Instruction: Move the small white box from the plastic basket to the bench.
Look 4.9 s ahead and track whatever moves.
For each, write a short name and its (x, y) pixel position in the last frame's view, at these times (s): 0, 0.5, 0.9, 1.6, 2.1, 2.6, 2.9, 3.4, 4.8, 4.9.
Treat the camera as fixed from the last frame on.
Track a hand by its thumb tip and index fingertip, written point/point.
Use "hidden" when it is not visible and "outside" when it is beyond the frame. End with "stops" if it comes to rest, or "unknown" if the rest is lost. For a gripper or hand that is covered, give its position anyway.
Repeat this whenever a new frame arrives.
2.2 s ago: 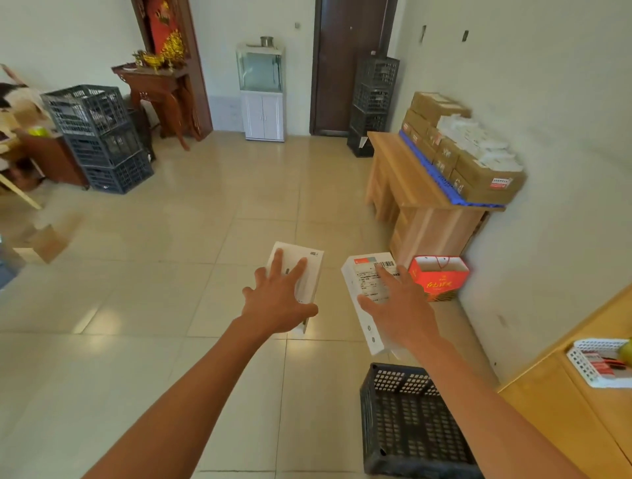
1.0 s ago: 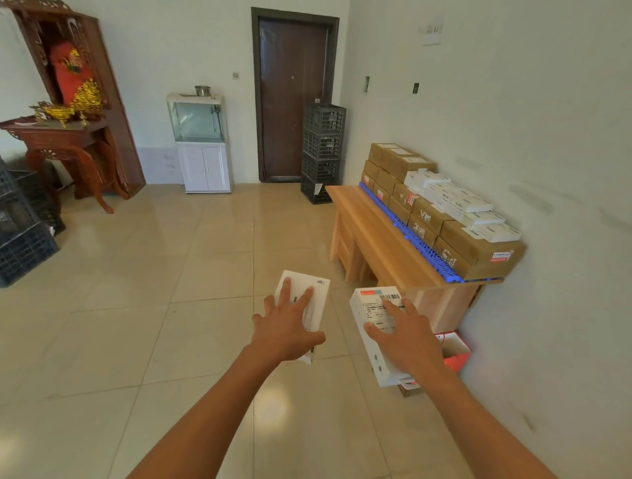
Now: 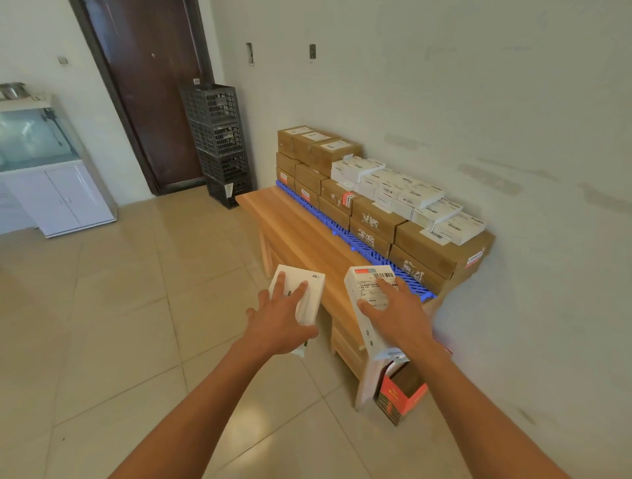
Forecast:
small white box with barcode label: (293, 306) (337, 246) (360, 220) (405, 189) (409, 190) (408, 190) (419, 184) (448, 180) (469, 223) (469, 225)
small white box with red-marked label: (375, 308) (402, 261) (418, 246) (447, 219) (446, 214) (446, 211) (442, 202) stops
left hand: (314, 332)/(303, 281) (350, 262)/(347, 228) (366, 229)/(370, 204) (407, 196)/(415, 176) (409, 194)/(419, 180) (409, 195)/(418, 180) (419, 185)/(429, 170) (446, 172)/(457, 166) (433, 210)/(445, 208) (432, 211)/(445, 208)
right hand: (361, 299)/(379, 277) (387, 246)/(406, 235) (404, 227)/(426, 221) (433, 198)/(455, 199) (444, 199)/(453, 197) (443, 197)/(451, 196) (436, 190)/(442, 186) (449, 179)/(453, 168) (444, 223)/(466, 218) (445, 226)/(465, 219)

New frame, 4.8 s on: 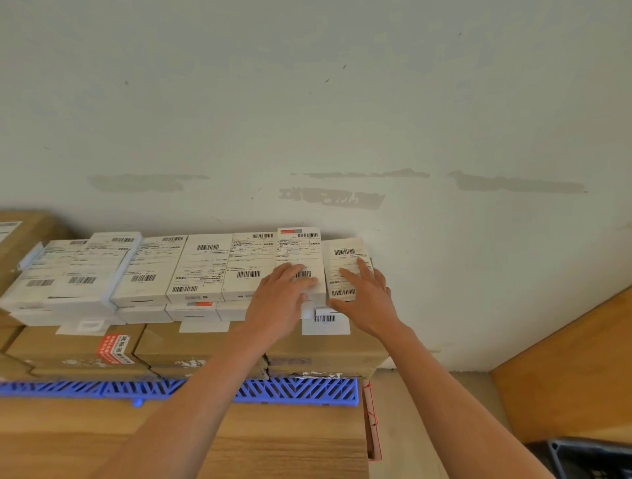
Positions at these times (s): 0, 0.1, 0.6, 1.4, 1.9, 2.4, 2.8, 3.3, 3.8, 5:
left hand: (301, 292)/(314, 274) (300, 292)/(313, 275) (309, 293)/(314, 273) (400, 358)/(408, 326) outside unknown
right hand: (330, 301)/(343, 267) (332, 302)/(342, 269) (337, 300)/(341, 268) (457, 393)/(461, 362) outside unknown

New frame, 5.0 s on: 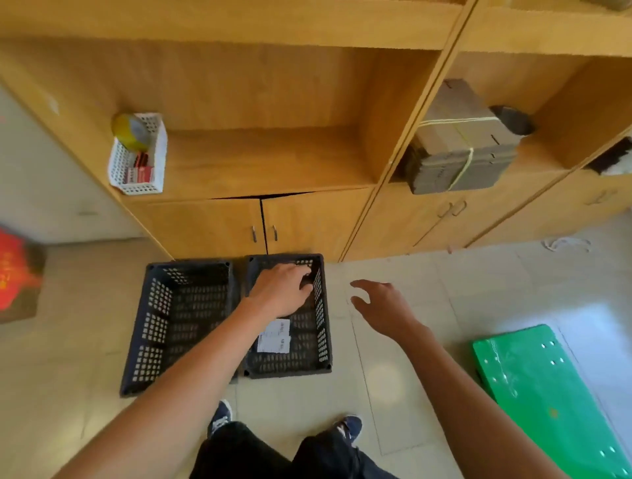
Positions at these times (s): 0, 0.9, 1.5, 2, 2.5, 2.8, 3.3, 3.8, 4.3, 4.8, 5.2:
slim black box with white label: (269, 336) (269, 336) (269, 336) (269, 336) (267, 338) (265, 338) (268, 339) (266, 331) (235, 401) outside outside
slim black box with white label: (279, 334) (279, 334) (279, 334) (279, 334) (276, 325) (276, 325) (278, 322) (278, 302) (245, 329) (115, 475) outside
left hand: (312, 281)/(309, 267) (263, 307)/(253, 304) (298, 330)/(285, 331) (292, 342)/(278, 339) (291, 345)/(277, 343) (282, 340)/(266, 342) (286, 336)/(264, 343) (290, 327)/(266, 333) (257, 381)/(219, 395) outside outside
right hand: (354, 296)/(351, 282) (300, 283)/(293, 278) (309, 312)/(301, 311) (296, 325)/(285, 323) (297, 326)/(279, 327) (286, 333)/(272, 324) (292, 332)/(275, 322) (294, 316)/(276, 305) (271, 343)/(244, 331) outside outside

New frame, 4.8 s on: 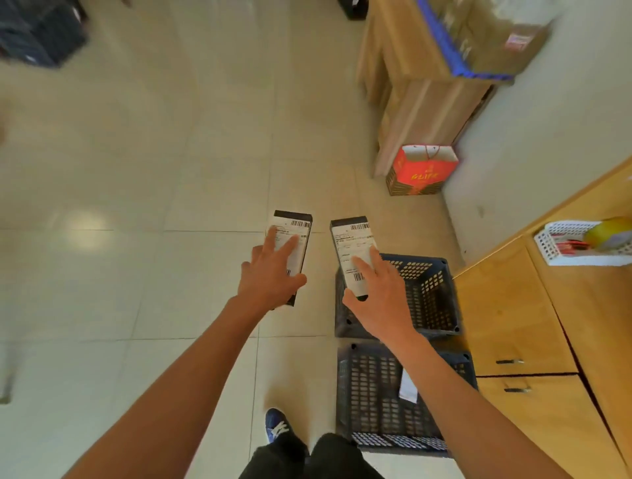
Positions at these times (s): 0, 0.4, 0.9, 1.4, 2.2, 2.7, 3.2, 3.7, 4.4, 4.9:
slim black box with white label: (288, 256) (275, 180) (303, 76) (309, 18) outside outside outside outside outside outside
slim black box with white label: (355, 257) (345, 184) (360, 96) (360, 35) outside outside outside outside outside outside
left hand: (302, 276)/(295, 236) (290, 212)/(283, 172) (308, 113)/(304, 83) (317, 51)/(316, 28) outside outside outside outside outside outside
right hand: (345, 291)/(354, 259) (337, 218)/(347, 191) (350, 125)/(359, 107) (352, 61)/(361, 46) (389, 7)/(401, 1) outside outside outside outside outside

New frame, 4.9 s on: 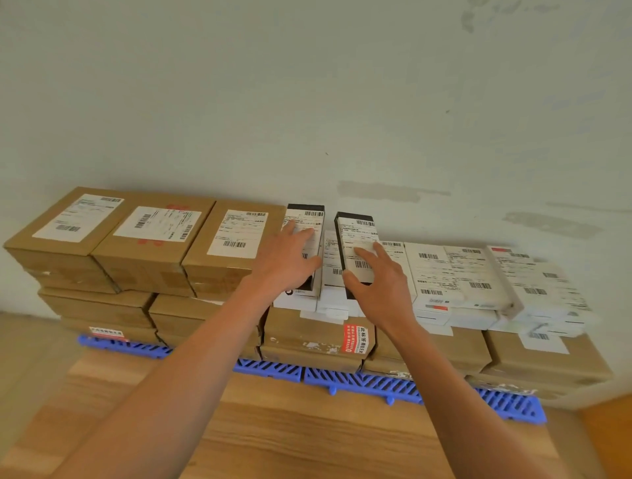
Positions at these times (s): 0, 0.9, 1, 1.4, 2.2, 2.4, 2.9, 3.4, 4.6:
slim black box with white label: (358, 251) (345, 251) (343, 253) (343, 254) (339, 252) (340, 251) (340, 251) (340, 251) hidden
left hand: (320, 256)/(312, 225) (324, 257)/(315, 235) (323, 260)/(315, 241) (317, 266)/(310, 258) (309, 264)/(306, 255) (310, 266)/(310, 254) (348, 293)/(351, 274) outside outside
right hand: (345, 272)/(355, 248) (332, 263)/(341, 246) (334, 264)/(340, 251) (340, 278)/(340, 261) (335, 271)/(335, 255) (343, 275)/(344, 257) (387, 325)/(389, 301) outside unknown

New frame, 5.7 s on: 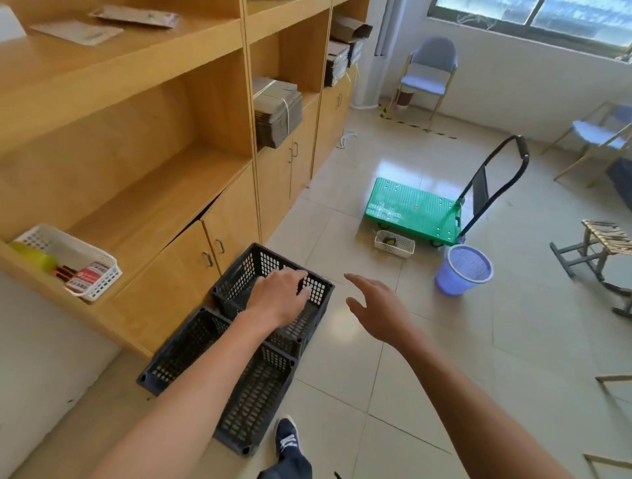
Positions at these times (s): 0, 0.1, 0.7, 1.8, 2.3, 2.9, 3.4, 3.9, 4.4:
black and green box with white label: hidden hidden hidden (265, 243) (265, 243) (265, 243) (257, 283) (261, 285) (261, 289)
black box with green stickers: hidden hidden hidden hidden (247, 289) (247, 289) (245, 300) (252, 303) (251, 304)
left hand: (309, 285)/(304, 270) (311, 266)/(306, 254) (310, 205)/(302, 202) (257, 215)/(246, 221) (287, 245)/(283, 255) (275, 294)/(270, 301) (270, 300)/(257, 305) (280, 311)/(273, 316) (269, 306)/(255, 318)
right hand: (347, 297)/(345, 272) (347, 279)/(344, 257) (345, 199)/(336, 190) (278, 197)/(265, 200) (279, 228)/(272, 235) (267, 278)/(258, 283) (257, 294)/(245, 300) (266, 295)/(255, 302) (265, 301)/(248, 304)

